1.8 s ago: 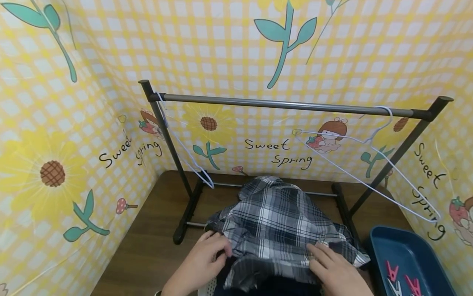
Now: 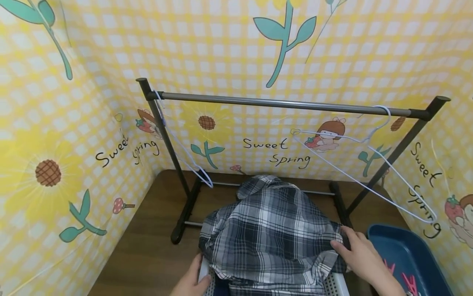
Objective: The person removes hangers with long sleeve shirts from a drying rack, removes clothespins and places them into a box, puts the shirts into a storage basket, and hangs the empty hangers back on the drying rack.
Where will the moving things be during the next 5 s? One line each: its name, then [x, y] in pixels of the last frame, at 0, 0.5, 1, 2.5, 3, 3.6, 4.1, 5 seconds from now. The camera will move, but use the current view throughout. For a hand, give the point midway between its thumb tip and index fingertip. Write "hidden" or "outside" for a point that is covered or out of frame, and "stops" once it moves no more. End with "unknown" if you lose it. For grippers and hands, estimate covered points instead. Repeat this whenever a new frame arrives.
gray plaid shirt: [272, 236] [271, 235] [268, 235] [268, 237] [265, 239] stops
right hand: [327, 232] [320, 238] [321, 231] [255, 290] [299, 219] [306, 218] [280, 257] [267, 258]

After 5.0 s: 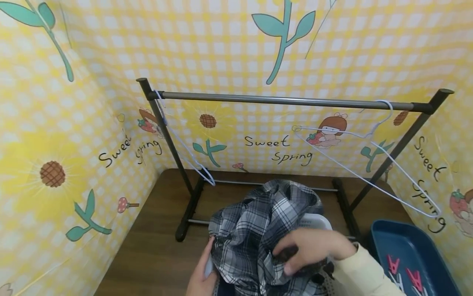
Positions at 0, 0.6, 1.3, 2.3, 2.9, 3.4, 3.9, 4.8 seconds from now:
gray plaid shirt: [265, 238] [262, 243] [262, 241] [269, 244] [267, 245] [262, 246] [257, 250] [258, 250]
right hand: [270, 255] [278, 214] [279, 215] [268, 279] [266, 263] [272, 231] [268, 260] [244, 199]

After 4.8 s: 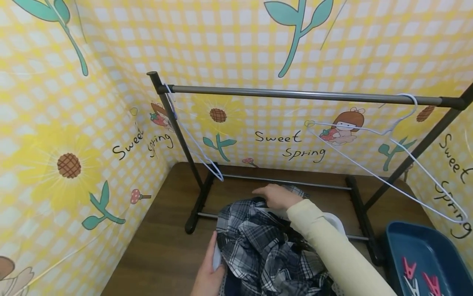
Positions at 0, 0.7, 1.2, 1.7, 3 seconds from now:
gray plaid shirt: [266, 247] [271, 248] [269, 254] [271, 255] [273, 255]
right hand: [253, 195] [265, 185] [267, 238] [252, 252] [246, 264]

